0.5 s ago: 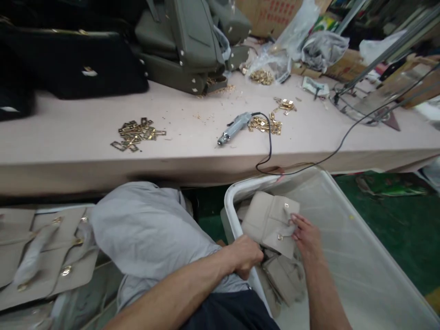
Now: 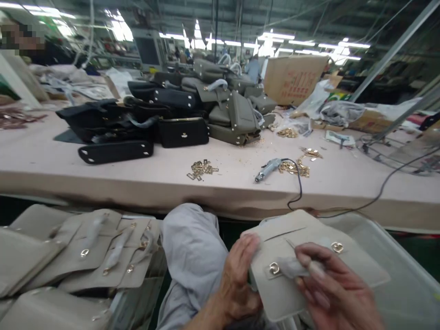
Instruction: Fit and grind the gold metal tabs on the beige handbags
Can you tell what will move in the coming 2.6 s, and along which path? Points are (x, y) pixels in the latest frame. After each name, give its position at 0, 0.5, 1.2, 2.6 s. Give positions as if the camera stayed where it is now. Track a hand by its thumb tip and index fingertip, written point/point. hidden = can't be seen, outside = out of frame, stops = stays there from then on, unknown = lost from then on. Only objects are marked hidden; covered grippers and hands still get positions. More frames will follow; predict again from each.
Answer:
beige handbag: (302, 261) hidden outside outside
left hand: (271, 289)/(258, 241) (187, 298)/(186, 319) (192, 267)/(189, 260) (210, 264)/(206, 252)
right hand: (310, 264)/(304, 250) outside/(219, 280) (217, 254)/(198, 254) (213, 263)/(205, 262)

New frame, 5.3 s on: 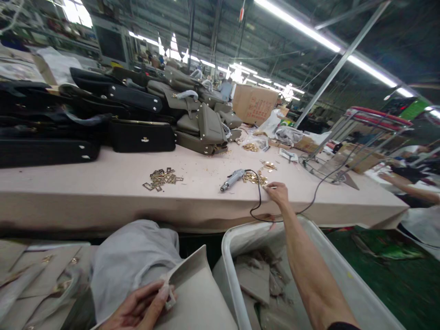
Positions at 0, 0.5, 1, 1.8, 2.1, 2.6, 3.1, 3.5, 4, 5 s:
gold metal tab: (265, 186) (254, 190) (169, 290) (158, 314) (158, 316) (158, 302) (161, 307) (166, 287) (166, 281) (169, 268)
right hand: (266, 187)/(267, 188) (257, 191)/(257, 189) (173, 290)/(176, 284) (150, 306)/(151, 301) (148, 312)/(150, 307) (162, 298)/(161, 295) (176, 308)/(153, 322) (167, 283)/(168, 291) (165, 277)/(173, 284) (168, 266)/(171, 264)

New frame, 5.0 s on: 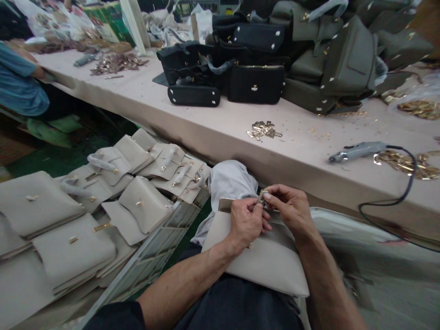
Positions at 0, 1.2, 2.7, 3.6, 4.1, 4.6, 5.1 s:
beige handbag: (258, 253) (259, 252) (246, 209) (244, 216) (247, 222) (248, 230) (249, 234)
gold metal tab: (263, 197) (265, 196) (262, 179) (256, 176) stops
rectangular metal backing plate: hidden hidden hidden (271, 127) (270, 149) (272, 150) (257, 177)
left hand: (265, 202)/(269, 211) (270, 196)/(271, 208) (265, 176)/(267, 192) (257, 176)/(261, 188) (258, 180)/(262, 188) stops
right hand: (264, 195)/(264, 196) (266, 186)/(267, 195) (263, 171)/(262, 174) (275, 128)/(275, 129) (269, 148)/(271, 146) (274, 145)/(274, 143) (258, 172)/(258, 172)

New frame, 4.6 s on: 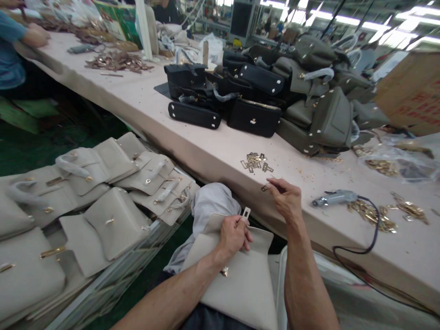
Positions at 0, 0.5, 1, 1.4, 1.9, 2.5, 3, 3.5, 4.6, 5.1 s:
beige handbag: (232, 272) (232, 277) (231, 280) (230, 279) (232, 280) (235, 281) (236, 284) (235, 284) (237, 281) (243, 267)
gold metal tab: (246, 214) (246, 213) (245, 216) (245, 215) (246, 216) (248, 218) (248, 219) (248, 219) (254, 222) (255, 218)
rectangular metal backing plate: (265, 187) (247, 213) (246, 215) (246, 215) (247, 216) (249, 217) (250, 219) (249, 220) (255, 221) (255, 217)
left hand: (248, 216)/(250, 225) (248, 218)/(250, 226) (248, 220)/(250, 227) (248, 220)/(249, 228) (247, 222)/(250, 230) (249, 224)/(251, 233) (250, 225)/(252, 233) (250, 226)/(251, 235) (260, 227)/(258, 225) (260, 220)/(257, 229)
right hand: (267, 184)/(267, 181) (249, 209)/(249, 207) (248, 212)/(247, 210) (247, 211)/(247, 210) (251, 214)/(250, 211) (251, 215)/(251, 211) (253, 217)/(252, 213) (252, 218)/(251, 214) (258, 221)/(256, 220) (324, 201)/(327, 200)

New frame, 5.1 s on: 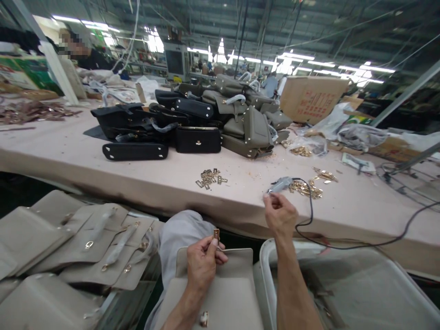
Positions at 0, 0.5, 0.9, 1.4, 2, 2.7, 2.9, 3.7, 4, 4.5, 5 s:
beige handbag: (214, 298) (214, 293) (214, 283) (218, 273) (222, 267) (220, 270) (220, 270) (219, 274) (218, 276) (216, 287) (215, 305)
gray corded rotary tool: (280, 185) (281, 184) (289, 182) (285, 177) (283, 176) (282, 175) (282, 174) (282, 175) (282, 175) (287, 178) (288, 184)
right hand: (264, 195)/(268, 193) (276, 181)/(284, 181) (291, 172)/(291, 173) (287, 167)/(289, 170) (284, 166)/(285, 168) (283, 165)/(284, 168) (283, 165)/(284, 167) (283, 166)/(286, 169) (283, 165)/(286, 170) (289, 168)/(291, 172) (287, 176)/(290, 178)

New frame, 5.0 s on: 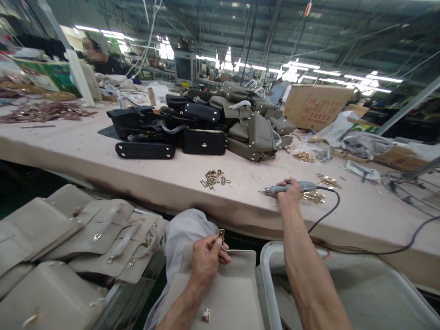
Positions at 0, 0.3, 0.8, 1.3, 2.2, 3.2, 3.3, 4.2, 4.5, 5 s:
beige handbag: (216, 298) (216, 299) (216, 303) (216, 303) (216, 321) (214, 326) stops
gray corded rotary tool: (290, 188) (291, 188) (290, 188) (290, 188) (283, 202) (258, 218) (259, 217) (261, 221) stops
right hand: (289, 179)/(292, 182) (289, 179)/(293, 182) (289, 181)/(295, 185) (289, 181)/(296, 186) (281, 190)/(285, 193) (255, 203)/(259, 208) (255, 203)/(259, 209) (257, 207)/(261, 211) stops

